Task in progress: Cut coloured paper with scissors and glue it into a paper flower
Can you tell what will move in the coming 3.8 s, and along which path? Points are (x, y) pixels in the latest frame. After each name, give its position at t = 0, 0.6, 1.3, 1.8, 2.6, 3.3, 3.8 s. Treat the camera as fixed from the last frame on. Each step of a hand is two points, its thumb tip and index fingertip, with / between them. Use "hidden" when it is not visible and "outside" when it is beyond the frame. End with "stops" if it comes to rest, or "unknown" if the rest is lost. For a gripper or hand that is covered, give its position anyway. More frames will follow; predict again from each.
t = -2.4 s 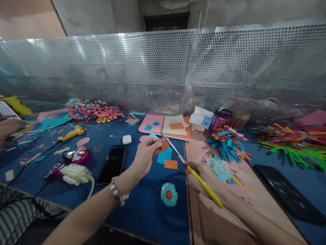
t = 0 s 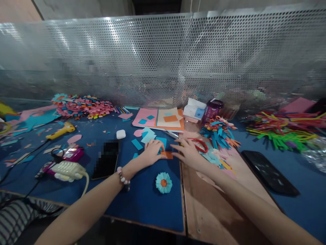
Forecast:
orange paper rectangle: (168, 155) (166, 154) (172, 148) (173, 151) (170, 151) (171, 155) (171, 156)
left hand: (168, 156)/(164, 152) (167, 155)/(168, 149) (172, 150)/(173, 150) (172, 148)/(175, 152) (173, 151)/(175, 153) (174, 152)/(173, 153) (174, 151)/(177, 149)
right hand: (173, 152)/(171, 146) (171, 157)/(169, 154) (180, 148)/(176, 149) (180, 151)/(177, 150) (177, 152)/(174, 150) (174, 156)/(173, 155) (173, 156)/(170, 157)

